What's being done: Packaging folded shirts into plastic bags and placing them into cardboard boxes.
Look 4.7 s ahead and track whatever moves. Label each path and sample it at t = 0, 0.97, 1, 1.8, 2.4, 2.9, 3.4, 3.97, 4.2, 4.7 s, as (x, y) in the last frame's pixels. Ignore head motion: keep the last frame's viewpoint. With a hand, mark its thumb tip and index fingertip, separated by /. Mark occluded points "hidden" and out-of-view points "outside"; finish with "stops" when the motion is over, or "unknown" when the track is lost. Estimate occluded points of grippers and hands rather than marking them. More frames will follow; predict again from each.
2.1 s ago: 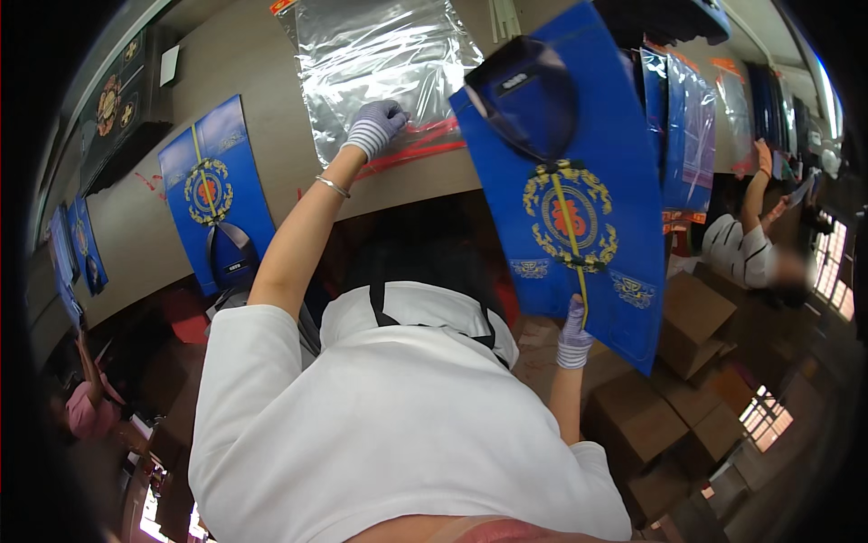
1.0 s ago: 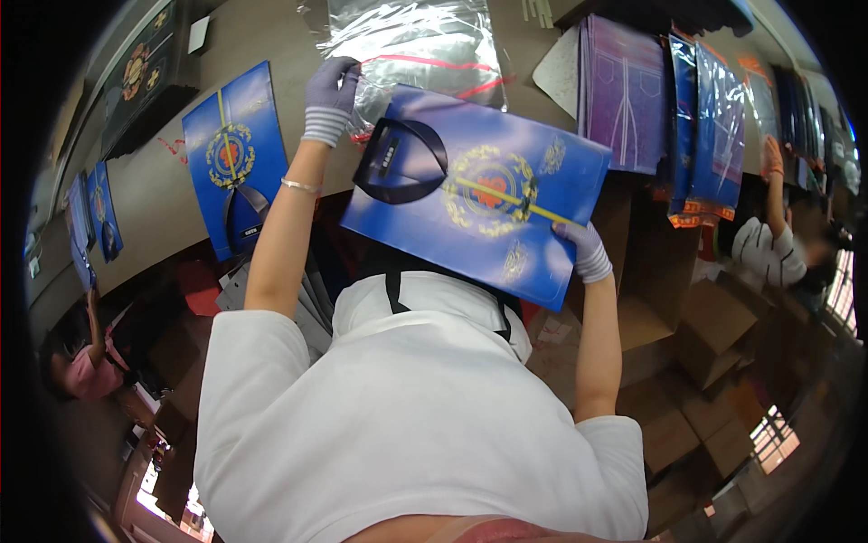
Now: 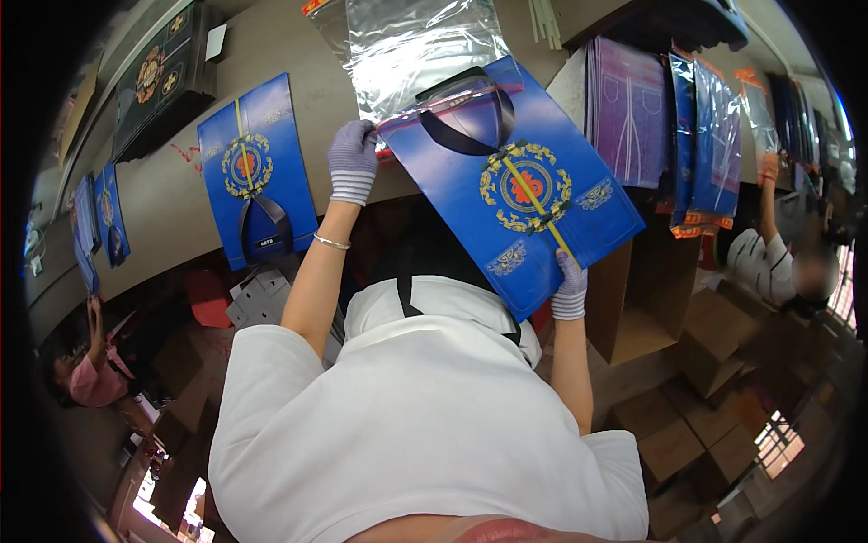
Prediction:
blue paper shirt with gold emblem: (515, 183) (468, 164) (474, 161) (490, 110) (435, 67) (435, 67) (452, 73) (449, 132) (449, 133) (434, 138)
clear plastic bag with orange header: (427, 54) (423, 49) (432, 51) (490, 110) (435, 67) (435, 67) (452, 73) (449, 132) (449, 133) (434, 138)
purple paper trousers: (631, 111) (631, 111) (631, 111) (631, 111) (631, 111) (632, 187) (524, 174) (449, 104) (451, 111) (438, 114)
left hand: (376, 132)/(372, 130) (374, 108)/(373, 112) (377, 106)/(377, 110) (413, 219)/(415, 219) (431, 209)/(439, 208) (472, 127)/(467, 123) (484, 126)/(483, 121) (386, 212)/(395, 217) (399, 213)/(410, 214) (377, 212)/(391, 217)
right hand: (560, 252)/(562, 235) (507, 63)/(512, 61) (512, 67)/(517, 65) (602, 154)/(595, 147) (573, 185)/(566, 192) (618, 241)/(609, 243) (524, 227)/(517, 228) (463, 218)/(463, 208) (417, 221)/(415, 209) (665, 255)/(673, 249)

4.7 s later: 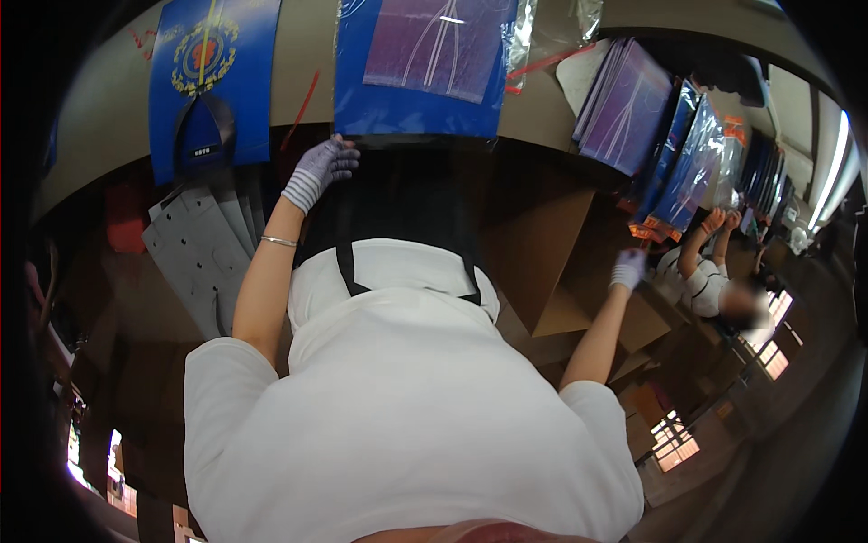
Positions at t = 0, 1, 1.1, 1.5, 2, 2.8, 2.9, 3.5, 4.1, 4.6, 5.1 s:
blue paper shirt with gold emblem: (423, 68) (625, 103) (686, 158) (705, 163) (686, 165) stops
clear plastic bag with orange header: (423, 68) (624, 91) (686, 147) (704, 162) (686, 161) stops
purple paper trousers: (434, 45) (574, 59) (660, 140) hidden hidden hidden hidden hidden hidden hidden hidden
blue paper shirt with gold emblem: (210, 75) (210, 75) (210, 75) (210, 75) (192, 64) (592, 193) (622, 242) (572, 165) (613, 163) (550, 130) (512, 195)
left hand: (333, 137)/(346, 145) (263, 87)/(295, 76) (258, 90)/(289, 79) (311, 78)/(315, 78) (239, 71)/(233, 75) (495, 33)/(500, 29) (524, 35)/(524, 31) (464, 29)/(455, 33) (449, 1)/(448, 1) outside (399, 14)/(395, 10)
right hand: (617, 242)/(625, 239) (665, 171)/(669, 153) (723, 251)/(727, 240) (689, 174)/(696, 167) (620, 115)/(620, 102) (601, 301)/(609, 293) (593, 330)/(604, 325) (581, 263)/(589, 251) (610, 264)/(615, 256) (567, 231)/(587, 207) (597, 241)/(592, 225)

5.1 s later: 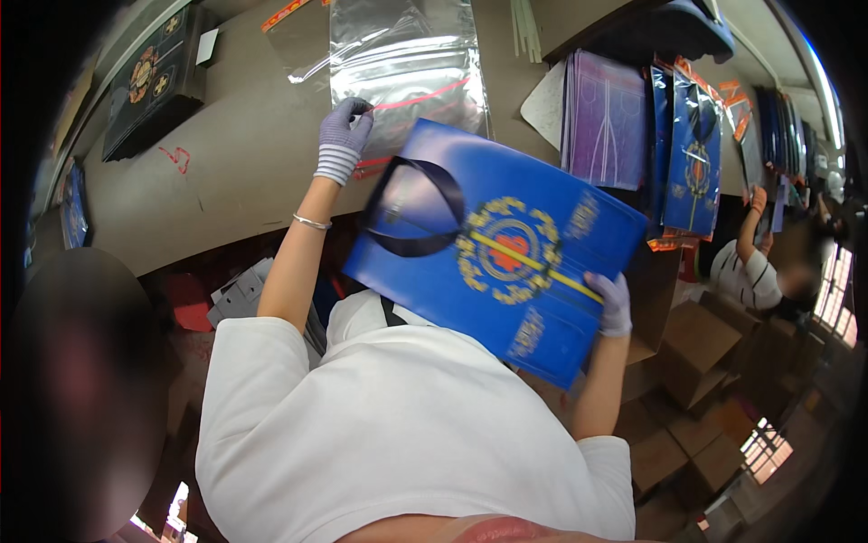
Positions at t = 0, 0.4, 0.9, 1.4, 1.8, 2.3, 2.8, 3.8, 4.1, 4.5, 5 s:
blue paper shirt with gold emblem: (495, 247) (474, 192) (477, 187) (481, 180) (454, 166) (449, 154) (447, 154) (438, 96) (442, 93) (461, 99) (441, 150)
clear plastic bag with orange header: (404, 68) (408, 66) (408, 63) (409, 68) (411, 55) (418, 62) (447, 152) (421, 92) (422, 92) (443, 93) (448, 142)
purple paper trousers: (608, 122) (608, 122) (608, 122) (608, 122) (608, 122) (608, 122) (608, 122) (608, 122) (615, 215) (520, 221) (426, 126)
left hand: (370, 113)/(367, 110) (342, 152)/(337, 144) (341, 155)/(333, 154) (364, 167)/(364, 163) (362, 122)/(357, 127) (366, 118)/(364, 120) (395, 254)/(396, 254) (444, 179)/(443, 168) (448, 158)/(445, 156) (478, 161)/(478, 156) (383, 187)/(393, 187)
right hand: (594, 272)/(590, 257) (552, 239)/(550, 222) (549, 243)/(550, 229) (541, 240)/(544, 226) (494, 242)/(495, 254) (509, 86)/(512, 86) (523, 237)/(517, 237) (597, 177)/(580, 193) (591, 275)/(581, 277) (513, 279)/(504, 285) (464, 230)/(463, 222)

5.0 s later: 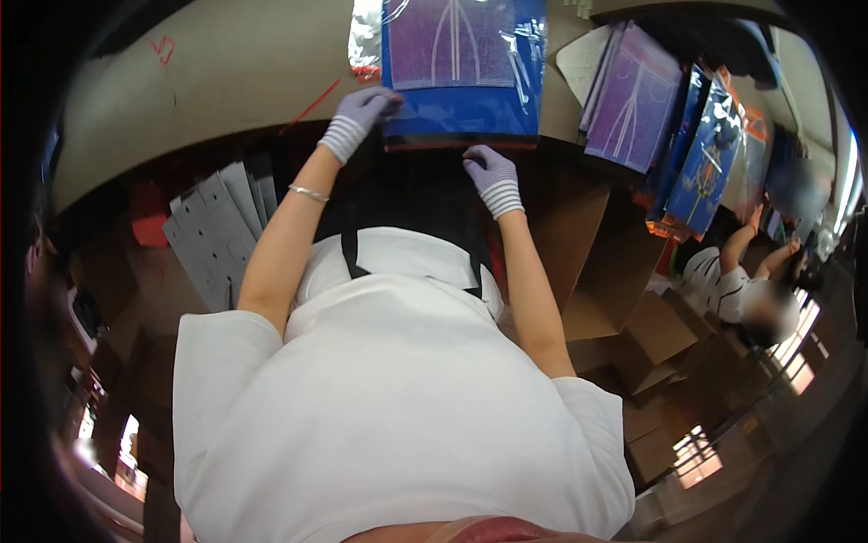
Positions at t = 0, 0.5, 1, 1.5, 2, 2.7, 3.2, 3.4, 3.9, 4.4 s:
blue paper shirt with gold emblem: (461, 71) (441, 74) (452, 76) (430, 77) (433, 51) (551, 121) (723, 170) (702, 163) (689, 163) (689, 163)
clear plastic bag with orange header: (461, 71) (441, 74) (452, 76) (430, 77) (433, 51) (551, 121) (723, 170) (703, 160) (690, 158) (691, 161)
purple paper trousers: (454, 41) (429, 49) (440, 51) (421, 50) (429, 26) (640, 114) (724, 188) (714, 181) (706, 187) (705, 188)
left hand: (386, 98)/(396, 101) (375, 129)/(380, 135) (363, 123)/(371, 135) (352, 121)/(361, 131) (326, 88)/(366, 85) (529, 119)/(576, 110) (727, 118)/(718, 113) (690, 142)/(666, 122) (665, 160)/(636, 137) (682, 118)/(649, 115)
right hand: (463, 161)/(464, 153) (393, 154)/(396, 146) (384, 147)/(386, 132) (586, 211)/(589, 213) (439, 129)/(428, 126) (582, 231)/(587, 220) (708, 230)/(717, 224) (718, 191)/(725, 190) (703, 204)/(688, 195) (699, 205)/(684, 194)

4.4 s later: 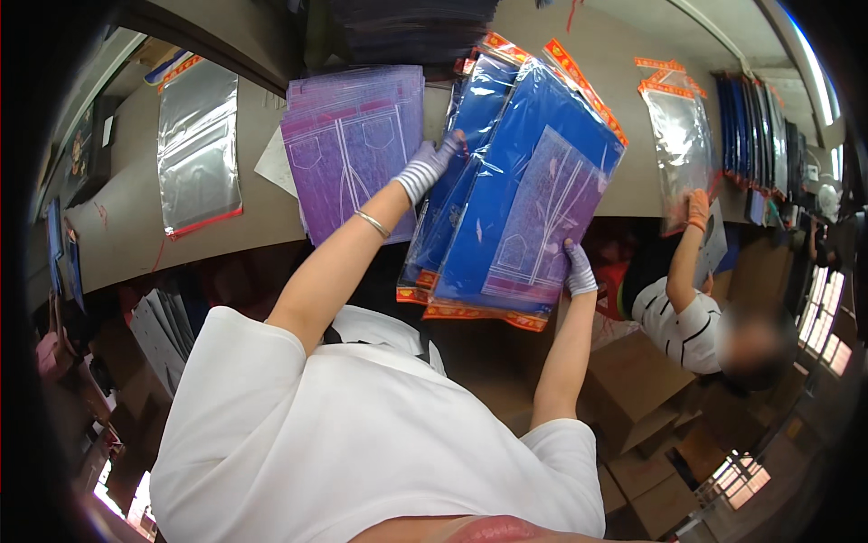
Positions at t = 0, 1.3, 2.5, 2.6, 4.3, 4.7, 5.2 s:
blue paper shirt with gold emblem: (529, 190) (552, 184) (574, 339) (563, 346) (436, 237) stops
clear plastic bag with orange header: (532, 185) (558, 179) (574, 339) (563, 346) (436, 237) stops
purple paper trousers: (547, 217) (531, 195) (543, 318) (532, 329) (426, 234) (426, 234) hidden
stack of bagged blue shirts: (499, 190) (618, 151) (580, 340) (568, 347) (436, 237) stops
large open cardboard box: (495, 373) (495, 373) (495, 373) (495, 373) (495, 373) (481, 387) (451, 370)
left hand: (458, 137)/(446, 152) (490, 115)/(506, 100) (607, 324)/(628, 307) (593, 333)/(613, 314) (391, 310)/(390, 302) (394, 292)/(392, 282) (329, 334)/(339, 333)
right hand: (571, 241)/(559, 232) (580, 248)/(611, 223) (584, 386)/(598, 390) (571, 393)/(581, 397) (499, 294)/(497, 294) (402, 329)/(408, 319) (373, 338)/(381, 328)

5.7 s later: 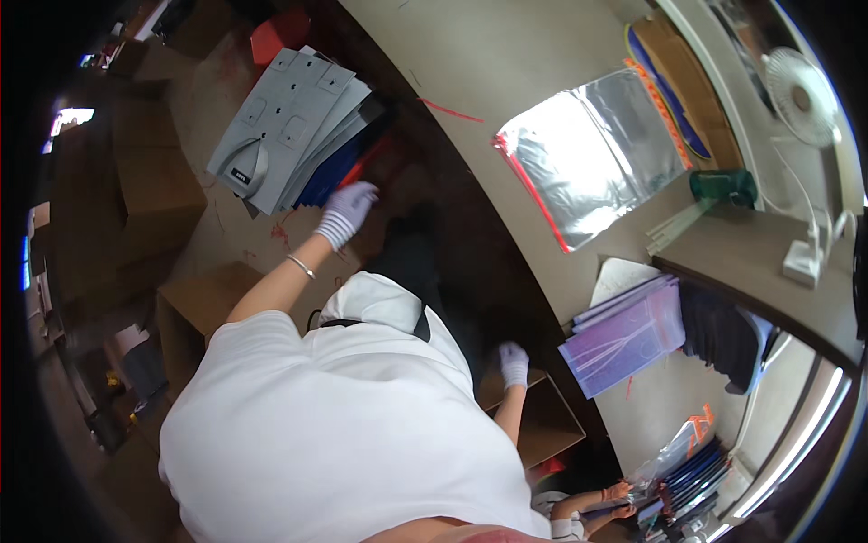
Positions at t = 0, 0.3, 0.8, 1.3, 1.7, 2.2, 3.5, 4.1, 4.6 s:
large open cardboard box: (536, 414) (536, 397) stops
stack of gray and blue paper shirts: (301, 133) (309, 121) (313, 141) (336, 157) (338, 156) (330, 146) (404, 55) (486, 58) (486, 58)
gray paper shirt with buttons: (278, 129) (292, 114) (302, 134) (318, 153) (326, 150) (315, 135) (395, 32) outside (601, 321)
left hand: (370, 191)/(375, 186) (235, 130)/(232, 125) (260, 109)/(261, 121) (274, 100)/(275, 112) (239, 110)/(243, 122) (213, 120)/(221, 129) outside outside (622, 176)/(634, 182)
right hand: (500, 345)/(502, 347) (434, 209)/(435, 205) (393, 173)/(401, 175) (370, 155)/(369, 161) (364, 166)/(359, 172) (337, 159)/(328, 166) (439, 89)/(429, 87) (532, 128)/(585, 121) (588, 397)/(599, 390)

